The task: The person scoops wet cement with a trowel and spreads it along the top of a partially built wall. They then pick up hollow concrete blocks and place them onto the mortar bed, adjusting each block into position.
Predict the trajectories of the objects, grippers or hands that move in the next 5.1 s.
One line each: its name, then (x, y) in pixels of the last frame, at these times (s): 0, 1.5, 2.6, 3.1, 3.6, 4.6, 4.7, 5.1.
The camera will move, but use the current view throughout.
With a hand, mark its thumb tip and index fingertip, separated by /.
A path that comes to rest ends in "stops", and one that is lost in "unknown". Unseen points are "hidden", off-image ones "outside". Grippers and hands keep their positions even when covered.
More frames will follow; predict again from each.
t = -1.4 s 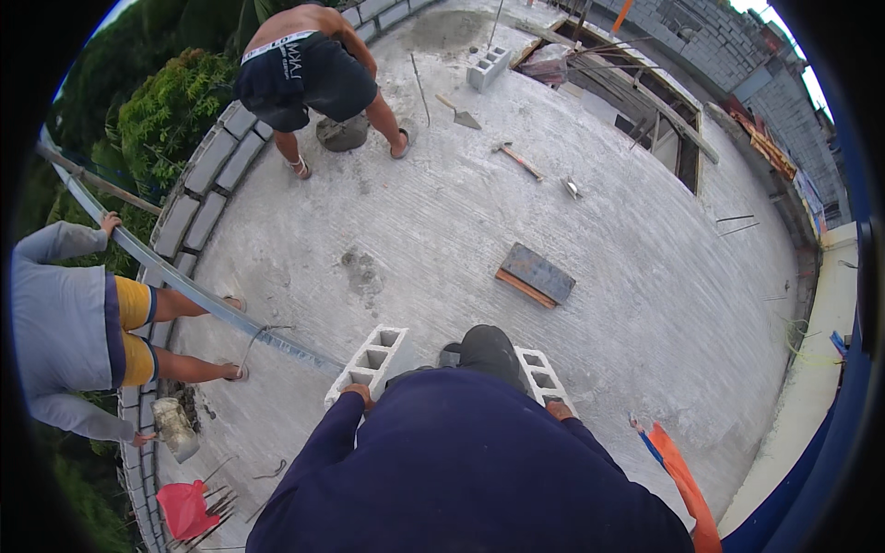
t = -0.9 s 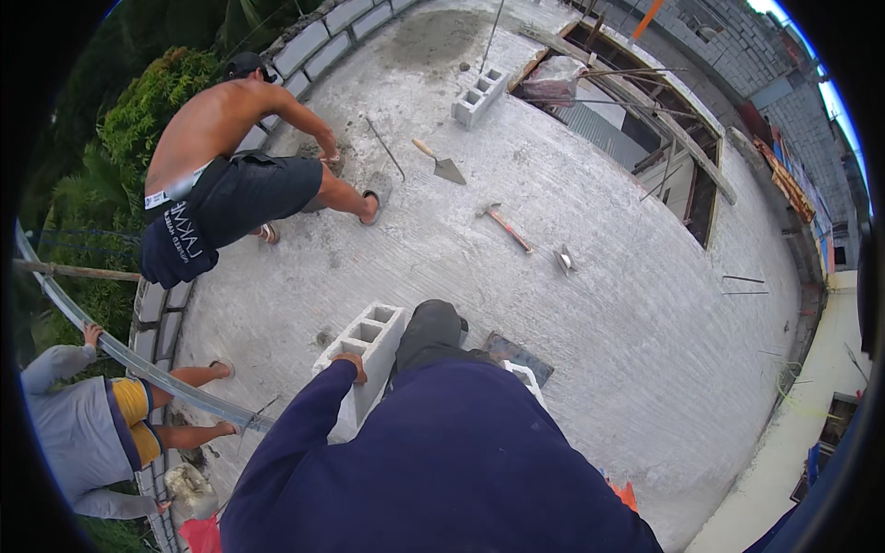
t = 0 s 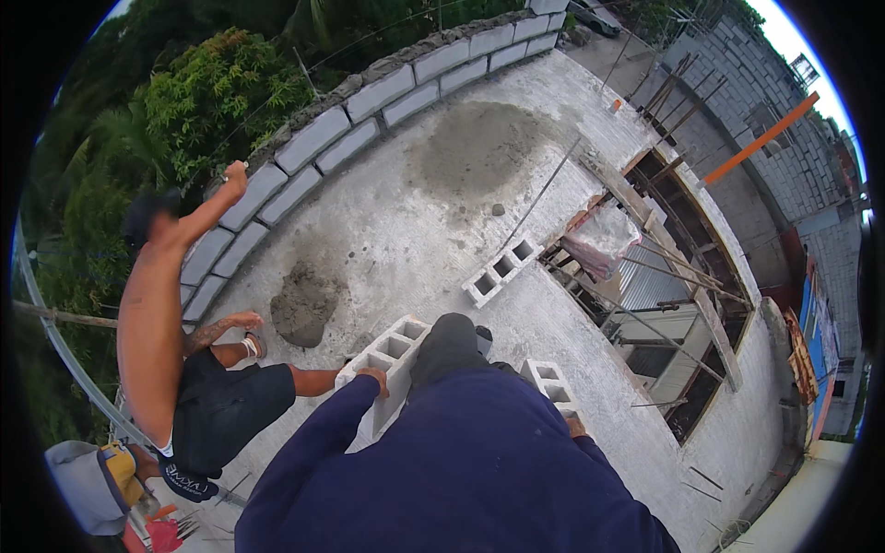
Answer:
hollow concrete block: (387, 362) (434, 92) (537, 70) (543, 71) (554, 46) (538, 22) (531, 20) (517, 7)
hollow concrete block: (552, 391) (543, 152) (591, 104) (588, 103) (592, 104) (592, 104) (592, 104) hidden
left hand: (387, 397)/(375, 386) (423, 102)/(411, 101) (537, 68)/(525, 68) (543, 66)/(531, 70) (554, 39)/(543, 43) (546, 11)/(544, 11) (536, 9)/(533, 9) (506, 8)/(505, 7)
right hand: (553, 424)/(557, 427) (533, 159)/(541, 167) (595, 103)/(596, 108) (588, 100)/(591, 106) (571, 54)/(571, 60) (551, 33)/(550, 43) (545, 31)/(544, 38) (525, 8)/(528, 10)

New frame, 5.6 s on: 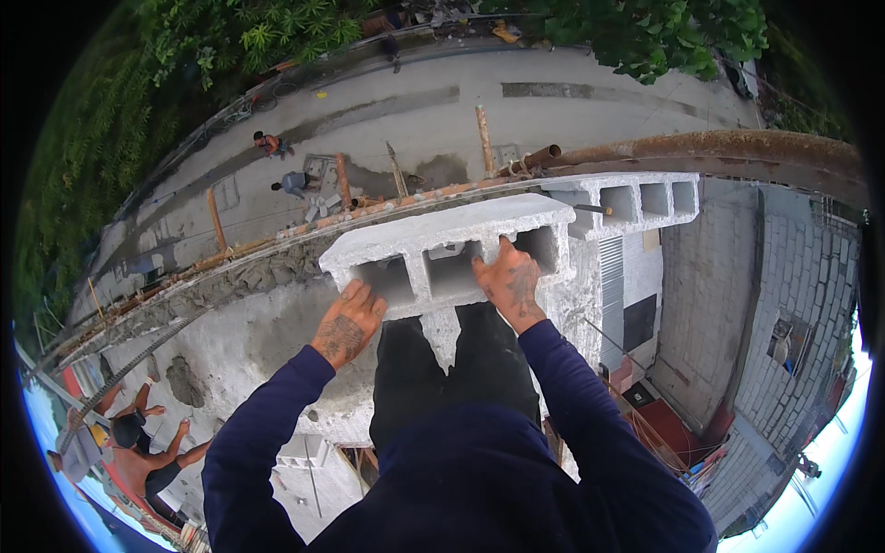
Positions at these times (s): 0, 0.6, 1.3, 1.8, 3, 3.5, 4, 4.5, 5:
hollow concrete block: (449, 259) (458, 234) stops
left hand: (371, 315)/(374, 307) (383, 290)/(385, 283) (387, 287)/(388, 280) (393, 288)/(384, 266) (374, 271)/(361, 254) (374, 271)/(361, 254) (374, 268)/(357, 252) (381, 267)/(357, 253) (382, 262)/(355, 247)
right hand: (478, 260)/(499, 249) (482, 238)/(503, 227) (481, 238)/(502, 222) (481, 234)/(502, 219) (533, 226)/(556, 216) (536, 229)/(559, 221) (534, 226)/(561, 215) (536, 221)/(563, 210) (537, 220)/(562, 207)

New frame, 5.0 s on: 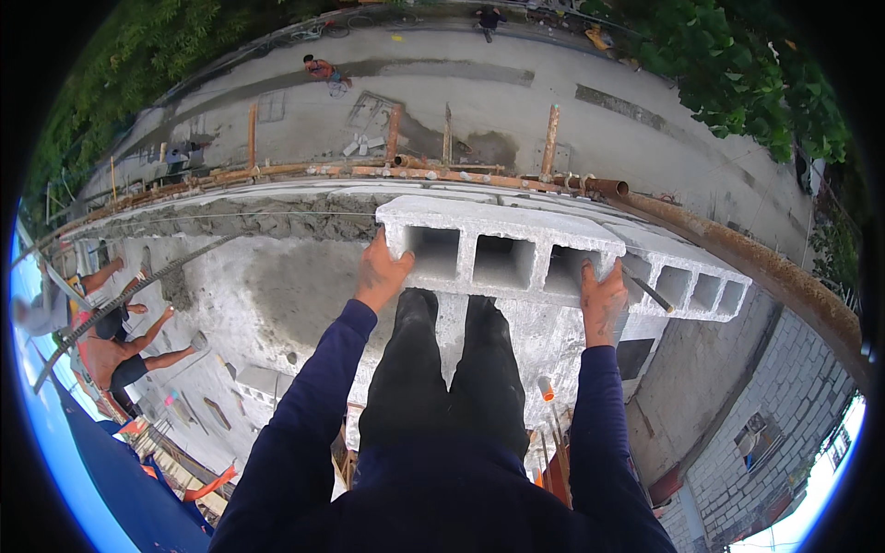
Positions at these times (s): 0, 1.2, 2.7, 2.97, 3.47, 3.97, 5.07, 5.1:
left hand: (412, 252)/(388, 224) (411, 247)/(387, 226) (412, 258)/(379, 232) (377, 259)/(356, 239) (386, 370)/(379, 371) (377, 313)/(363, 296) (410, 264)/(392, 241) (408, 265)/(392, 242)
right hand: (587, 264)/(616, 259) (585, 256)/(613, 251) (589, 263)/(620, 257) (603, 267)/(628, 263) (628, 263)/(652, 263) (609, 277)/(632, 268) (583, 274)/(618, 265) (583, 274)/(617, 266)

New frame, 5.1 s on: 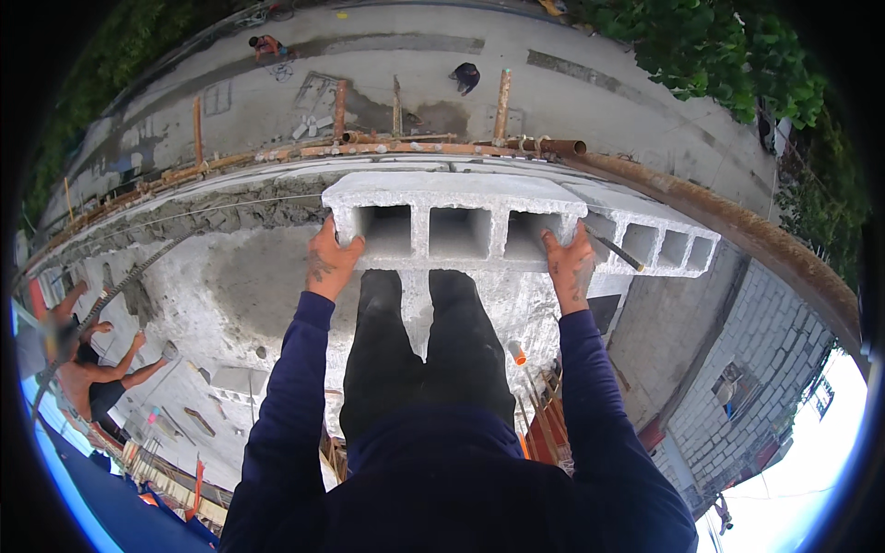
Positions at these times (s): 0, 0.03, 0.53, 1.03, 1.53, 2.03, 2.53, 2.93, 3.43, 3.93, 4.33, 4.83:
hollow concrete block: (456, 223) (457, 222) (458, 218) (457, 218) (457, 218) (455, 218) (460, 210) (460, 209) (456, 207) (458, 207) (467, 207) (461, 217)
left hand: (362, 238)/(342, 216) (361, 239)/(342, 217) (358, 235)/(338, 211) (360, 234)/(339, 209) (358, 233)/(343, 210) (361, 229)/(336, 207) (364, 220)/(335, 205) (366, 220)/(338, 203) (363, 218)/(339, 200) (365, 220)/(335, 203) (372, 222)/(339, 202) (363, 244)/(342, 211)
right hand: (544, 232)/(580, 222) (544, 233)/(580, 222) (548, 229)/(581, 219) (549, 229)/(582, 220) (546, 228)/(579, 219) (550, 224)/(577, 218) (553, 224)/(577, 218) (550, 223)/(572, 217) (547, 222)/(570, 213) (547, 220)/(575, 212) (551, 220)/(580, 212) (557, 262)/(538, 284)

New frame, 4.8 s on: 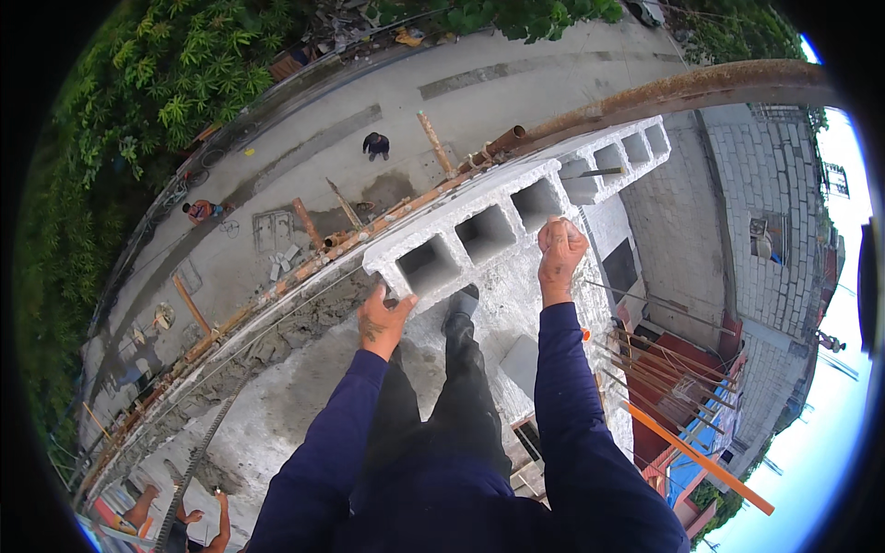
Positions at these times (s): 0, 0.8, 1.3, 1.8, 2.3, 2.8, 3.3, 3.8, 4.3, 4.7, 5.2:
hollow concrete block: (521, 365) (521, 365) (521, 365) (521, 365) (521, 365) (537, 378) (539, 368) (545, 361) (534, 403) (489, 421) (407, 428)
left hand: (415, 300)/(380, 287) (377, 355)/(359, 344) (324, 400)/(312, 390) (347, 385)/(342, 377) (338, 489)/(331, 490) (372, 456)/(360, 456) (388, 467)/(379, 466) (388, 470)/(378, 467) (457, 397)/(439, 381) (417, 419)/(399, 395) (329, 454)/(321, 442)
right hand: (567, 211)/(566, 236) (558, 314)/(563, 333) (524, 380)/(526, 389) (548, 408)/(549, 411) (566, 415)/(547, 417) (557, 409)/(544, 394) (549, 393)/(548, 390) (580, 373)/(565, 367) (553, 445)/(576, 432) (539, 516)/(546, 500) (505, 501)/(512, 502)

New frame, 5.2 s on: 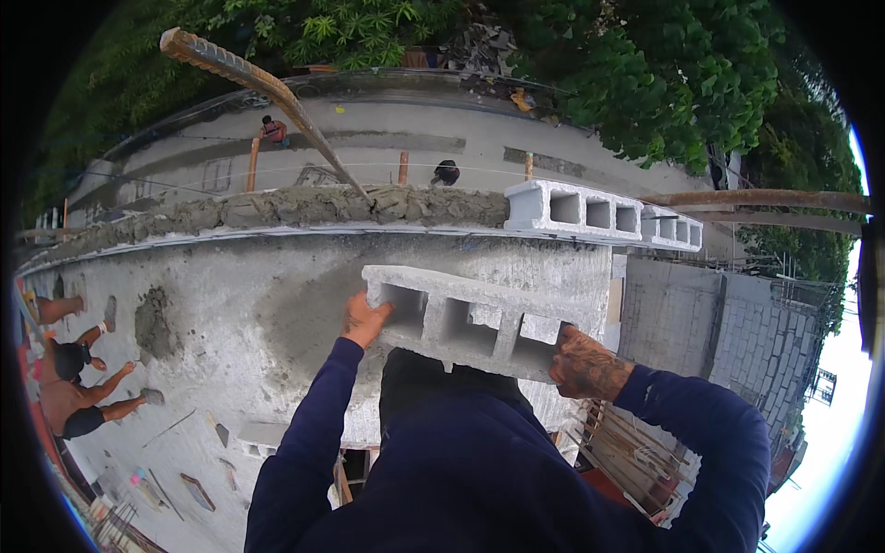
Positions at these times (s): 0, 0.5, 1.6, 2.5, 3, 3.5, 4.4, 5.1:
hollow concrete block: (473, 321) (444, 271) (460, 238) (454, 221) (432, 225) (479, 230) outside (359, 59)
left hand: (391, 306)/(383, 297) (357, 258)/(345, 246) (372, 219)/(355, 209) (373, 202)/(357, 195) (353, 216)/(341, 207) (388, 210)/(367, 200) unknown
right hand: (569, 379)/(575, 381) (557, 312)/(560, 306) (578, 251)/(572, 240) (559, 236)/(568, 239) (548, 239)/(553, 238) (583, 231)/(586, 239) (781, 199)/(774, 141) (729, 149)/(695, 86)

